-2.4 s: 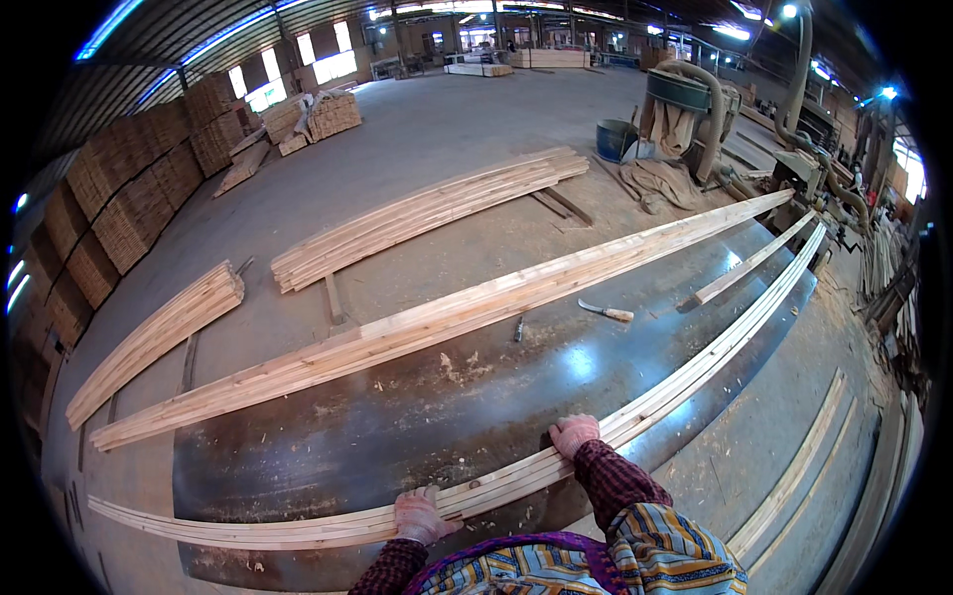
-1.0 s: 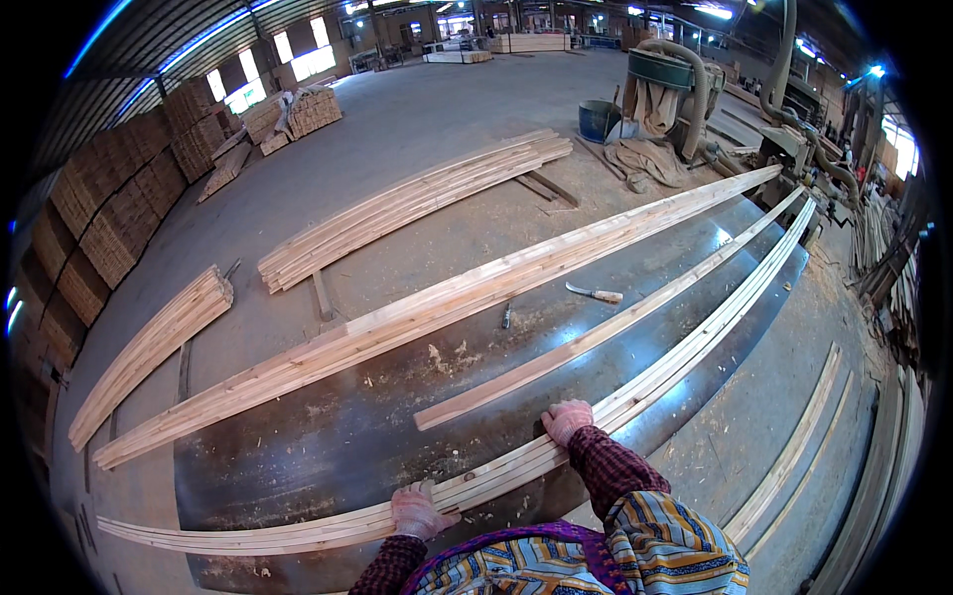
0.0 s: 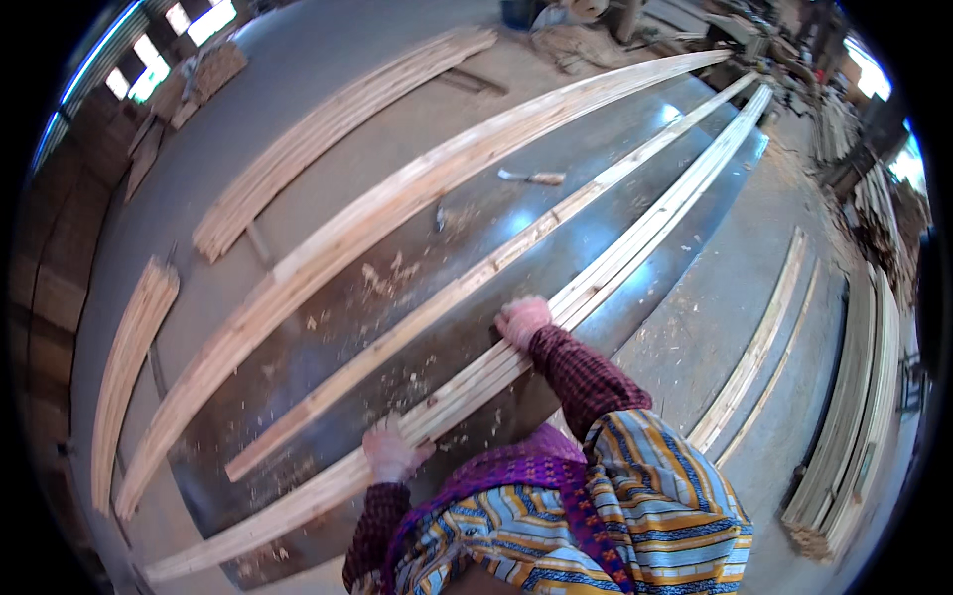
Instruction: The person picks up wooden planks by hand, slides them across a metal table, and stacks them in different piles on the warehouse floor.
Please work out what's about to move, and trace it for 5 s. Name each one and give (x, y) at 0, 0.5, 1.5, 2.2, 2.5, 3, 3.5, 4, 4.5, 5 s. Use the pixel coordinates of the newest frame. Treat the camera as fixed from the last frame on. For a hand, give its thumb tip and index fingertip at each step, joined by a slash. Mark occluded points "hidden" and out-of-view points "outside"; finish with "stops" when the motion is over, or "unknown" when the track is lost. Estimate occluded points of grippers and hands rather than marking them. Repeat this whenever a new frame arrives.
bundle of long pale wooden planks: (462, 394) (468, 389) (469, 391) (464, 387) (474, 384) (470, 391) (470, 398) (465, 395) (475, 374) (478, 385)
long pale wooden plank: (476, 277) (476, 277) (476, 277) (476, 277) (476, 277) (444, 254) (433, 320) (447, 344) (488, 320) hidden
right hand: (498, 318)/(511, 320) (498, 318)/(512, 320) (494, 316)/(508, 319) (492, 322)/(506, 323) (517, 298)/(524, 292) (487, 279)/(479, 265) (442, 366)/(432, 364) (465, 362)/(467, 351) (528, 307)/(535, 301) (527, 301)/(527, 283)

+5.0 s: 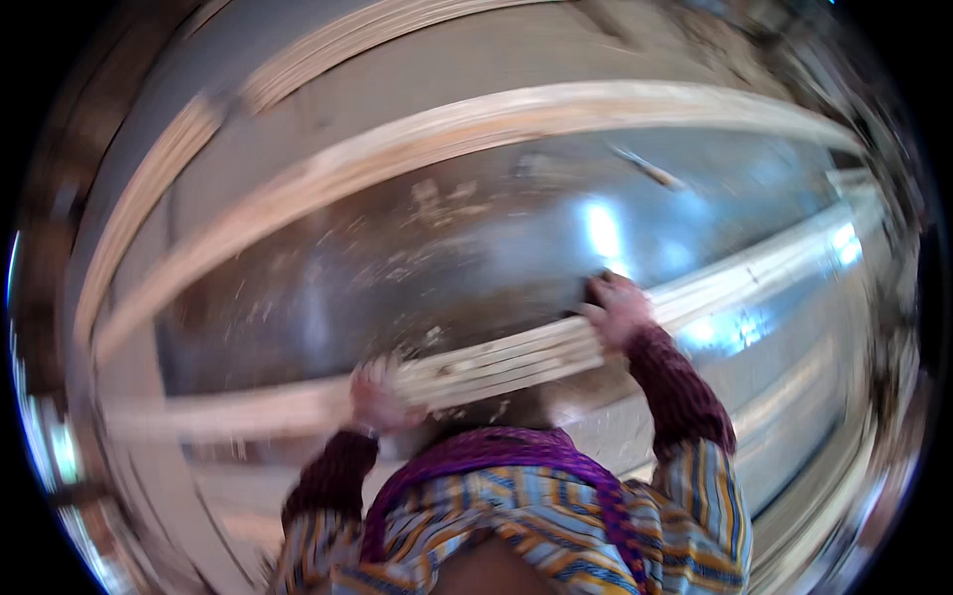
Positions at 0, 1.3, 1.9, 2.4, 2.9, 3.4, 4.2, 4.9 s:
bundle of long pale wooden planks: (499, 366) (446, 380) (448, 387) (434, 396) (367, 447) (246, 488) (166, 450) (121, 416)
left hand: (424, 409)/(394, 354) (426, 408)/(388, 370) (362, 378)/(372, 380) (367, 409)/(382, 396) (297, 470)/(307, 445) (220, 510)/(217, 482) (147, 458)/(152, 444) (111, 423)/(118, 414)
right hand: (588, 305)/(595, 282) (546, 359)/(535, 334) (548, 366)/(541, 358) (597, 330)/(599, 324) (527, 396)/(538, 385) (368, 474)/(388, 465) (202, 439)/(211, 431) (121, 405)/(131, 404)

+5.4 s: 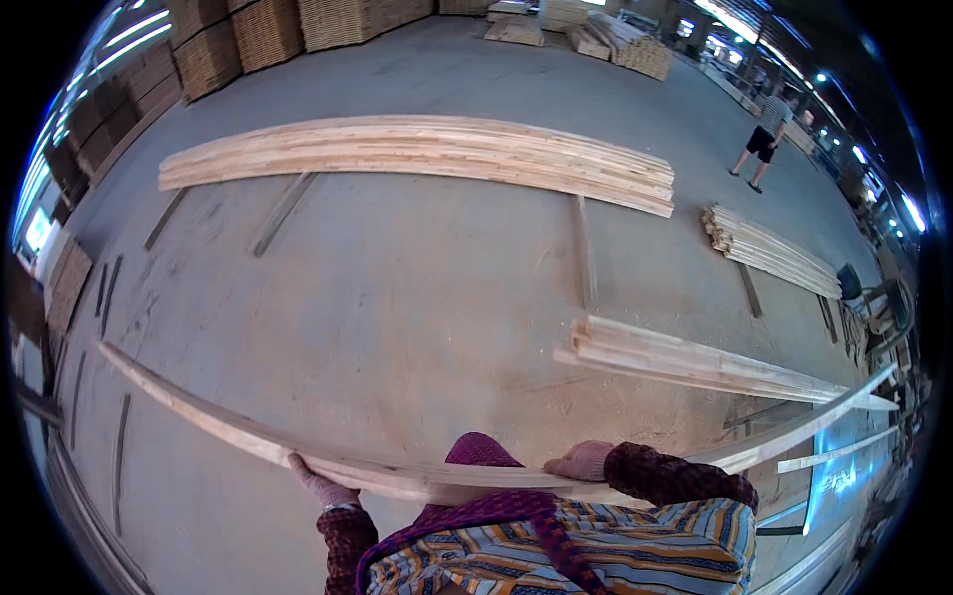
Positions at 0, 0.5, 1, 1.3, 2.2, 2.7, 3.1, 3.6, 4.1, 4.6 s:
bundle of long pale wooden planks: (447, 482) (345, 304) (290, 200) (296, 166) (286, 158) (296, 172) (299, 180) (310, 189) (326, 179) (345, 184)
left hand: (288, 457)/(310, 441) (233, 292)/(251, 290) (233, 192)/(244, 201) (253, 159)/(262, 167) (262, 155)/(268, 159) (272, 167)/(277, 174) (274, 173)/(279, 181) (308, 183)/(315, 193) (310, 172)/(314, 184) (315, 166)/(321, 175)
right hand: (547, 466)/(565, 473) (403, 284)/(430, 304) (342, 187)/(356, 202) (362, 159)/(369, 170) (330, 152)/(341, 159) (335, 169)/(340, 175) (333, 179)/(341, 187) (331, 182)/(337, 192) (340, 185)/(340, 188) (378, 197)/(381, 202)

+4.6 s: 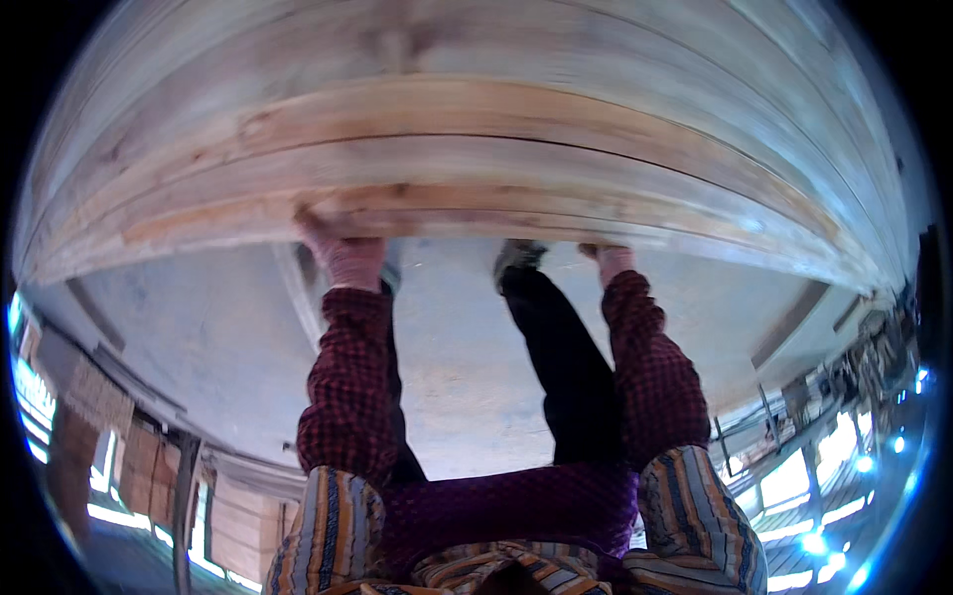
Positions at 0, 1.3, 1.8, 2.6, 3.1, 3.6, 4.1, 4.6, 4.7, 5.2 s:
bundle of long pale wooden planks: (469, 213) (836, 205) stops
left hand: (293, 214)/(328, 190) (543, 422)/(504, 349) (601, 442)/(602, 436) (616, 491)/(613, 485) (613, 478)/(613, 473) (663, 481)/(661, 474) (690, 465)/(686, 466) (722, 474)/(722, 470) (725, 473)/(725, 469) (749, 465)/(750, 460)
right hand: (589, 228)/(589, 221) (471, 473)/(472, 463) (512, 502)/(513, 497) (515, 503)/(509, 497) (568, 498)/(567, 495) (601, 494)/(598, 490) (665, 490)/(664, 487) (675, 475)/(672, 472) (679, 472)/(676, 469) (724, 464)/(723, 461)

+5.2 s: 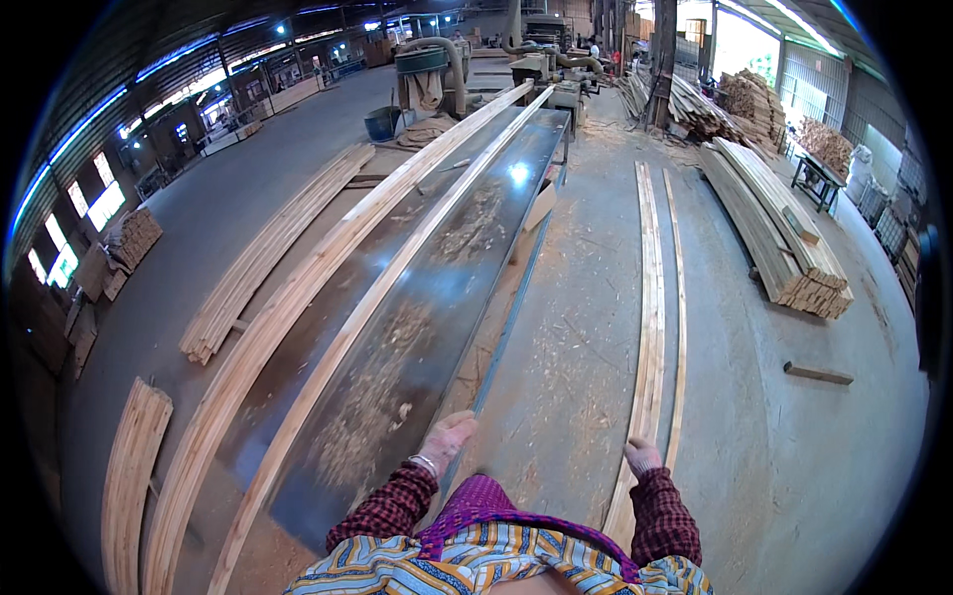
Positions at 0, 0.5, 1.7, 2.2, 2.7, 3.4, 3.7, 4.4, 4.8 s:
long pale wooden plank: (387, 283) (394, 255) (438, 266) (471, 216) (453, 256) (457, 256) (457, 243) (485, 212) (483, 211)
long pale wooden plank: hidden hidden (413, 297) (413, 297) (389, 320) (427, 340) (436, 339) (476, 301) (475, 306)
left hand: (472, 421)/(472, 413) (413, 283)/(402, 287) (411, 386)/(400, 385) (467, 298)/(454, 304) (471, 280)/(463, 287) (468, 281)/(458, 287) (461, 268)/(441, 265) (466, 311)/(446, 315) (470, 304)/(451, 310)
right hand: (622, 449)/(627, 445) (584, 395)/(589, 397) (455, 288)/(452, 285) (492, 232)/(490, 231) (448, 232)/(428, 229) (474, 236)/(472, 235) (490, 224)/(486, 226) (497, 229)/(489, 224) (498, 227)/(490, 222)

